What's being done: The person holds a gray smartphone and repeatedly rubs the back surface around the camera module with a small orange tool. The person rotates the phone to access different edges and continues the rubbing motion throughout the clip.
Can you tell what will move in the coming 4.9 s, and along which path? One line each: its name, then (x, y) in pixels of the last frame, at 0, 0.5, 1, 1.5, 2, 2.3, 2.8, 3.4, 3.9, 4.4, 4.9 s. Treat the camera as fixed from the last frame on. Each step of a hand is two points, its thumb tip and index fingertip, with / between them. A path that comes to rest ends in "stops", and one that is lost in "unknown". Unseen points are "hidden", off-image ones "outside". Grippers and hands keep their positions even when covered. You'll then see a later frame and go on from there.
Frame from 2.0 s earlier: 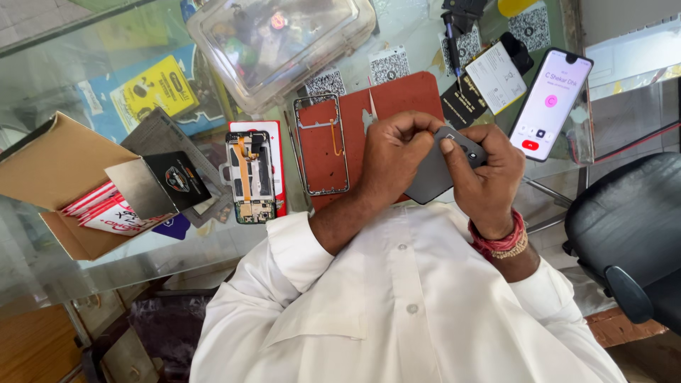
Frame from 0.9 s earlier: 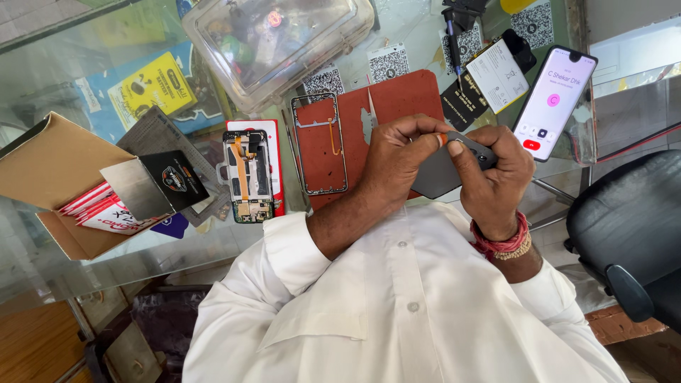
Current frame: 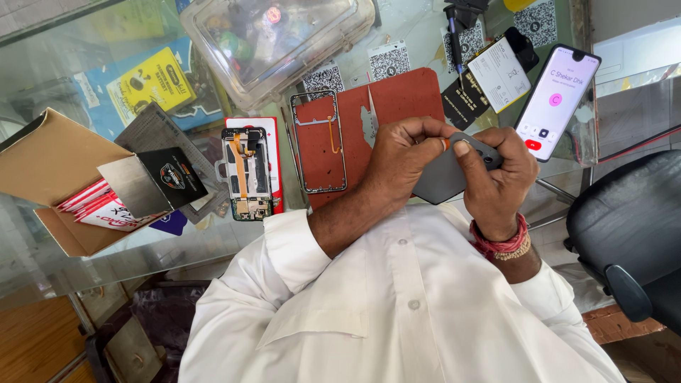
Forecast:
left hand: (442, 144)/(455, 137) (439, 145)/(455, 128) (442, 144)/(443, 135) (425, 118)/(416, 137) (437, 142)/(447, 143) (438, 143)/(446, 138) (441, 147)/(451, 143) (442, 148)/(450, 155) (438, 150)/(450, 150) stops

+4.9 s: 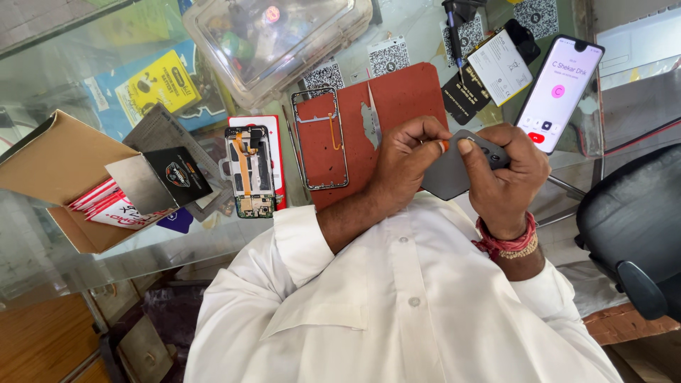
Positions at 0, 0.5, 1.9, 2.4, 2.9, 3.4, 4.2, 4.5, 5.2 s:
left hand: (440, 145)/(451, 144) (433, 149)/(447, 147) (434, 152)/(435, 148) (433, 151)/(427, 140) (431, 147)/(434, 142) (432, 143)/(437, 140) (439, 149)/(447, 145) (438, 150)/(447, 145) (435, 148)/(442, 143)
right hand: (465, 138)/(476, 147) (463, 139)/(476, 143) (437, 156)/(455, 134) (436, 156)/(442, 150) (436, 152)/(445, 150) (446, 151)/(455, 149) (453, 150)/(463, 150) (451, 148)/(462, 149) (445, 150)/(460, 153)

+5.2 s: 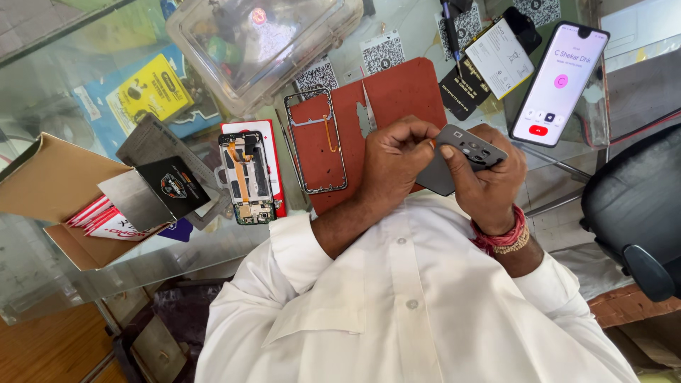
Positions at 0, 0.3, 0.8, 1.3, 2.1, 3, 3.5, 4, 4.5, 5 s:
gray smartphone back cover: (451, 163) (453, 161) (450, 161) (460, 158) (464, 160) (461, 160) (457, 162) (467, 159) (464, 157) (459, 156)
left hand: (432, 142)/(439, 136) (430, 141)/(437, 134) (429, 142)/(428, 134) (426, 148)/(424, 143) (440, 143)/(443, 139) (443, 148)/(432, 146) (446, 148)/(432, 151) (410, 141)/(407, 148) (436, 142)/(440, 140) (427, 141)/(434, 141)
right hand: (442, 145)/(458, 146) (442, 145)/(459, 142) (441, 145)/(454, 145) (449, 141)/(462, 138) (459, 141)/(470, 141) (450, 142)/(461, 144) (448, 144)/(459, 147) (462, 138)/(468, 129) (458, 138)/(465, 130) (445, 151)/(448, 143)

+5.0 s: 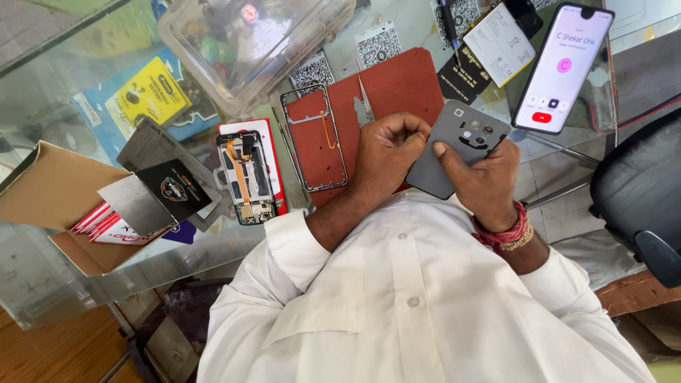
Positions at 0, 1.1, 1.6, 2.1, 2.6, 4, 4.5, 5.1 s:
gray smartphone back cover: (454, 150) (458, 152) (458, 151) (460, 152) (460, 148) (464, 150) (465, 149) (468, 145)
left hand: (422, 136)/(430, 135) (423, 145)/(431, 142) (427, 141)/(430, 139) (426, 145)/(434, 138) (423, 145)/(434, 136) (431, 144)/(433, 131) (422, 140)/(422, 137) (436, 141)/(437, 141)
right hand: (440, 145)/(442, 137) (441, 145)/(449, 138) (442, 145)/(451, 136) (443, 144)/(454, 137) (442, 143)/(450, 136) (443, 143)/(450, 138) (445, 143)/(454, 139) (451, 140)/(460, 131)

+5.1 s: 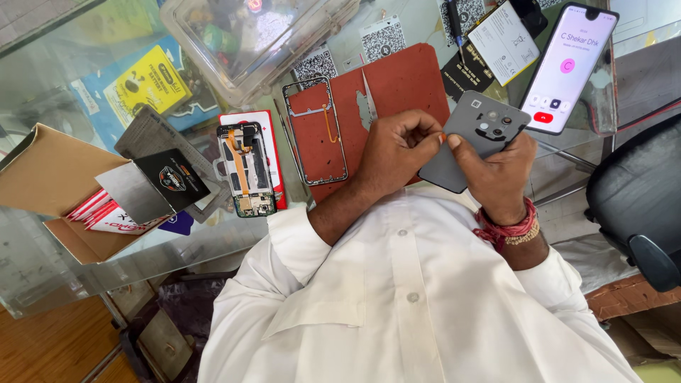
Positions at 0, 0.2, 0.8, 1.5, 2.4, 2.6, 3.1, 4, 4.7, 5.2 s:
left hand: (439, 137)/(441, 138) (437, 138)/(444, 137) (437, 134)/(435, 129) (433, 135)/(438, 131) (434, 132)/(446, 132) (438, 135)/(444, 134) (437, 140)/(445, 139) (426, 141)/(441, 131) (432, 140)/(439, 127) (437, 137)/(426, 136)
right hand: (454, 137)/(464, 128) (454, 137)/(463, 127) (451, 138)/(459, 135) (449, 138)/(459, 133) (454, 136)/(464, 129) (455, 136)/(463, 132) (458, 138)/(469, 133) (454, 138)/(468, 131) (456, 139)/(465, 133) (445, 141)/(451, 137)

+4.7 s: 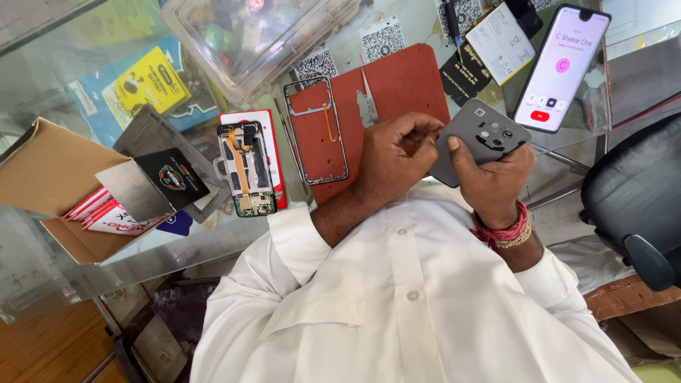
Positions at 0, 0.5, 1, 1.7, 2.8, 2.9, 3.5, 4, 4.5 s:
gray smartphone back cover: (473, 144) (467, 143) (465, 140) (422, 143) (431, 150) stops
left hand: (431, 139)/(437, 126) (435, 137)/(425, 135) (420, 135)/(416, 133) (426, 120)/(421, 112) (437, 132)/(444, 116) (432, 127)/(437, 111) (427, 126)/(433, 112) (430, 126)/(435, 109) (426, 127)/(430, 114)
right hand: (454, 138)/(463, 133) (444, 140)/(449, 136) (446, 138)/(463, 123) (451, 106)/(451, 102) (456, 113)/(454, 116) (456, 113)/(449, 112) (460, 110)/(449, 107) (451, 107)/(450, 107) (449, 120)/(445, 114)

